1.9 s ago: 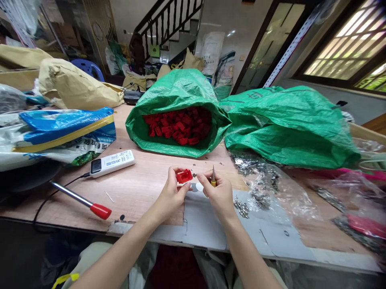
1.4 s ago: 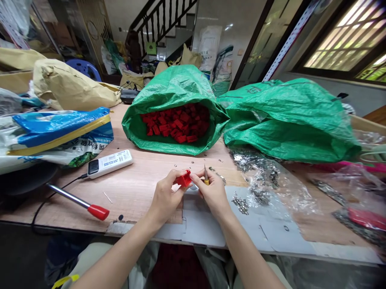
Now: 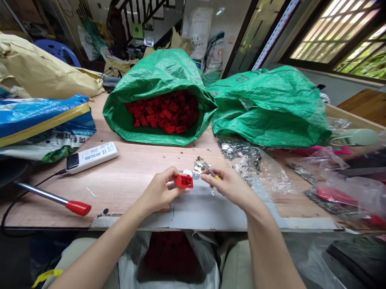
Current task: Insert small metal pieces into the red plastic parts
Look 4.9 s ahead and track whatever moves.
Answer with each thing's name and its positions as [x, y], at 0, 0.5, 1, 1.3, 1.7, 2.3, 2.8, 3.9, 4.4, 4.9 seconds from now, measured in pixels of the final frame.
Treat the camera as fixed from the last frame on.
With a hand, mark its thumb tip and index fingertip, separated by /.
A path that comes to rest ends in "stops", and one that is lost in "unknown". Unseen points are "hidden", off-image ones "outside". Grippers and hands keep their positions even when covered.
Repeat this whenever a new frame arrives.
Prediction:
small yellow-handled screwdriver: [214, 175] [219, 183] [217, 182] [207, 180] [200, 177] [199, 176] [196, 180] [196, 186] stops
left hand: [189, 189]/[183, 182] [188, 194]/[188, 186] [188, 193]/[187, 186] [186, 190]/[186, 184] stops
right hand: [201, 178]/[204, 182] [215, 187]/[217, 191] [217, 189]/[215, 191] [204, 186]/[203, 188] [191, 184]/[194, 182] [188, 182]/[192, 179] [194, 177]/[195, 187] [193, 186]/[193, 194] stops

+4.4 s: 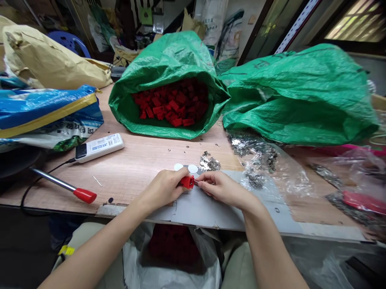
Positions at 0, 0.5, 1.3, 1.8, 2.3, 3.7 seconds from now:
red plastic part: [188, 182] [187, 181] [188, 182] [187, 182] [187, 183] [181, 166]
small yellow-handled screwdriver: [201, 183] [200, 184] [200, 183] [200, 183] [198, 183] [207, 169]
left hand: [185, 187]/[185, 182] [188, 187]/[186, 181] [185, 186]/[186, 183] [187, 187]/[186, 183] [186, 187]/[185, 185] [185, 165]/[181, 161]
right hand: [197, 184]/[196, 189] [196, 183]/[197, 189] [196, 181]/[198, 190] [195, 181]/[198, 189] [195, 182]/[197, 189] [201, 174]/[195, 165]

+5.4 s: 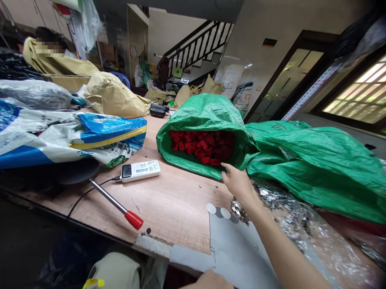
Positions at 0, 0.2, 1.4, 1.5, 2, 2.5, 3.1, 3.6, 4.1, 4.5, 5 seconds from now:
red plastic part: hidden hidden [230, 229] [229, 228] [222, 218] [224, 224] [223, 218] [231, 220] [226, 228] stops
small yellow-handled screwdriver: hidden hidden [254, 204] [256, 207] [246, 219] [244, 220] [242, 220] [244, 221] [268, 243] [266, 242] [243, 228]
right hand: [225, 173]/[222, 165] [216, 166]/[215, 161] [245, 201]/[240, 198] [244, 202]/[241, 198] [230, 217]/[225, 208] [228, 219]/[224, 208] [232, 214]/[236, 225] [238, 222]/[237, 228] [261, 247]/[259, 251] [255, 245]/[258, 250] [231, 225]/[237, 236]

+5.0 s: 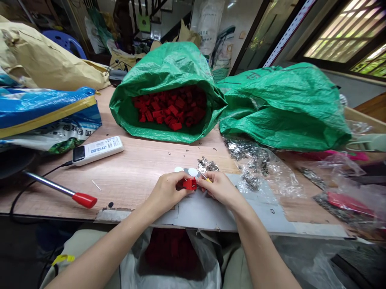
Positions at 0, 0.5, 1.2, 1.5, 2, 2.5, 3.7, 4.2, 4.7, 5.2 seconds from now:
small yellow-handled screwdriver: [206, 179] [206, 179] [203, 180] [206, 180] [204, 185] [201, 186] stops
left hand: [191, 189]/[195, 182] [192, 187]/[195, 182] [191, 188]/[195, 180] [190, 186]/[192, 180] [189, 186]/[194, 180] [184, 187]/[192, 185] [185, 187]/[192, 184] [183, 188]/[191, 186] [183, 188]/[189, 186] [184, 188]/[185, 190]
right hand: [196, 179]/[201, 187] [195, 177]/[202, 187] [194, 178]/[198, 184] [204, 175]/[202, 181] [202, 183]/[195, 186] [201, 185]/[193, 190] [200, 184]/[194, 189] [199, 185]/[193, 189] [198, 184]/[192, 185] [199, 185]/[190, 186]

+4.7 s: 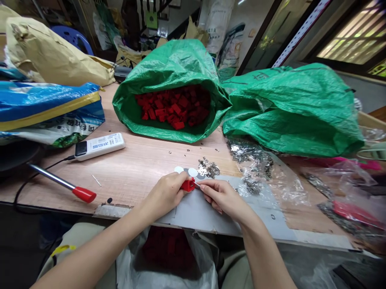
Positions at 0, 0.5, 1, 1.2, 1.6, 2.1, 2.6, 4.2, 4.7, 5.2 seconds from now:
red plastic part: [188, 185] [188, 186] [187, 183] [188, 183] [188, 186] [185, 177] [181, 170] hidden hidden hidden
red plastic part: hidden hidden hidden hidden hidden hidden hidden hidden [180, 155] [187, 177]
small yellow-handled screwdriver: [200, 186] [198, 186] [200, 186] [200, 185] [199, 185] [200, 184] [197, 182] [183, 123] [193, 160] [243, 169]
left hand: [182, 188]/[188, 186] [183, 188]/[184, 190] [184, 188]/[189, 184] [185, 188]/[189, 184] [185, 187]/[187, 189] [190, 183]/[190, 176] [180, 165]/[185, 170] unknown
right hand: [198, 185]/[192, 185] [198, 186]/[189, 186] [198, 183]/[197, 192] [198, 183]/[197, 192] [199, 184]/[192, 190] [200, 183]/[195, 189] [194, 184]/[188, 167] [171, 126]/[182, 124] [177, 165]/[177, 143] [228, 165]/[227, 164]

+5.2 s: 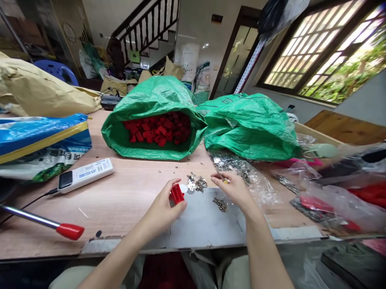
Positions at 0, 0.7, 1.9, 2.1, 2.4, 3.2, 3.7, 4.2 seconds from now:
small yellow-handled screwdriver: [224, 179] [212, 187] [193, 191] [192, 192] [192, 193] [184, 188] [215, 188] [224, 190]
left hand: [184, 198]/[182, 180] [180, 199]/[174, 190] [178, 196]/[179, 192] [179, 195]/[179, 191] [180, 195]/[179, 191] [179, 195]/[174, 188] [183, 202]/[179, 197] [180, 205]/[181, 200]
right hand: [212, 176]/[212, 176] [203, 186]/[201, 188] [184, 192]/[184, 194] [184, 191]/[185, 194] [183, 191]/[182, 195] [178, 186]/[180, 194] [201, 187]/[204, 191] [219, 194]/[219, 198]

